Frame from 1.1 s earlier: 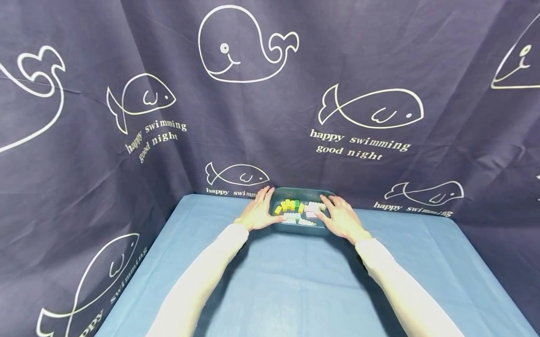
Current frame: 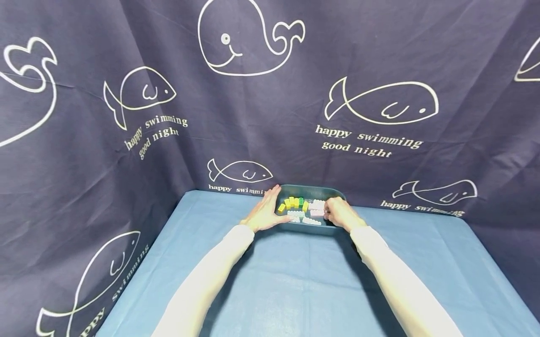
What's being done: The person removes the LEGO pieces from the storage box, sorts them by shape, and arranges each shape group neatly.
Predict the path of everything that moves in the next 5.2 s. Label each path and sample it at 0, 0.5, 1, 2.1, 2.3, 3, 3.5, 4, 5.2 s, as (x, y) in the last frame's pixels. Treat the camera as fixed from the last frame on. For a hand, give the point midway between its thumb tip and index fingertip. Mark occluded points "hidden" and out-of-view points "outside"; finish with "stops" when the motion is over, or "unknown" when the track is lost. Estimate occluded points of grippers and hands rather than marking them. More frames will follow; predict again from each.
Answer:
long pale pink LEGO brick: (317, 213) (317, 213) (316, 213) (311, 212) (309, 213) (299, 226) (290, 239) (288, 241) (288, 243)
right hand: (332, 218) (331, 219) (330, 219) (322, 217) (321, 219) (313, 236) (302, 246) stops

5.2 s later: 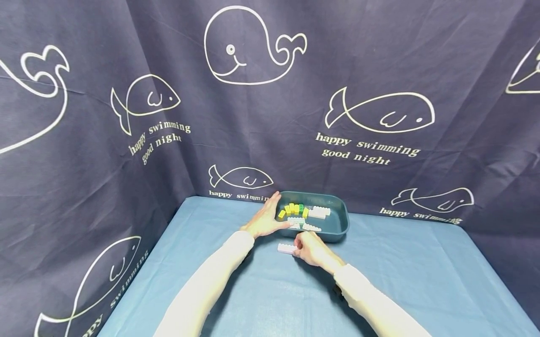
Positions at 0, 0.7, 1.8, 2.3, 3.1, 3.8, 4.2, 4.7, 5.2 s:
right hand: (300, 253) (299, 253) (325, 234) (318, 220) (311, 223) (305, 223) (305, 223) (310, 217) (315, 219)

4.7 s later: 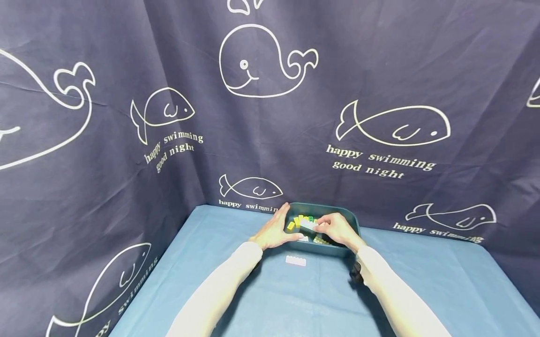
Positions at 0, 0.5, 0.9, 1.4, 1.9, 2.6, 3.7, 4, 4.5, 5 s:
long mint green LEGO brick: (309, 225) (312, 226) (310, 234) (301, 253) (294, 268) (293, 272) stops
right hand: (320, 228) (325, 231) (323, 238) (313, 259) (306, 272) (305, 278) (305, 280) (309, 273) (327, 244) (321, 236)

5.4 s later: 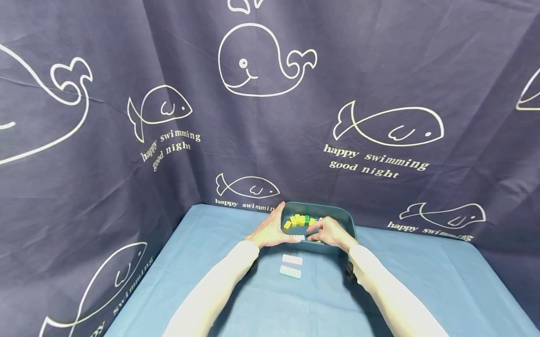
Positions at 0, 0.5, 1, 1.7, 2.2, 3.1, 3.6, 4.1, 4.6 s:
long cream white LEGO brick: (300, 237) (300, 237) (298, 236) (295, 234) (296, 230) (301, 229) (294, 247) (290, 269) (288, 280)
right hand: (313, 237) (309, 238) (307, 238) (306, 237) (308, 235) (314, 235) (308, 252) (303, 274) (301, 287)

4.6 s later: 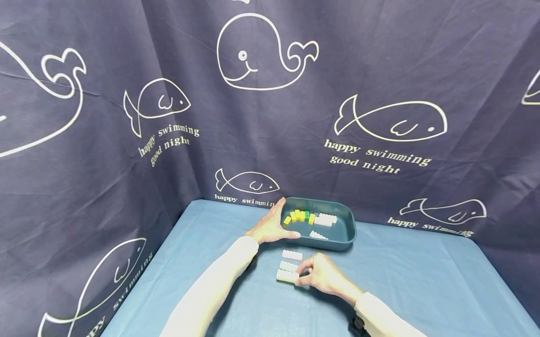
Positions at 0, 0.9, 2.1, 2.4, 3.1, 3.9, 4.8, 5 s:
right hand: (301, 283) (301, 289) (324, 240) (334, 229) (333, 223) (334, 229) (332, 224) (332, 224)

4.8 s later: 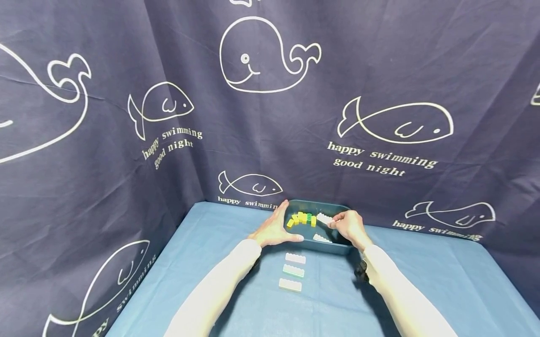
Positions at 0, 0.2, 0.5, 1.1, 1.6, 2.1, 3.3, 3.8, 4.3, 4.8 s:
long pale pink LEGO brick: (325, 219) (326, 219) (324, 220) (321, 223) (313, 236) (302, 257) (288, 299) stops
right hand: (336, 227) (336, 227) (335, 228) (332, 231) (325, 243) (313, 264) (300, 309) (300, 312) stops

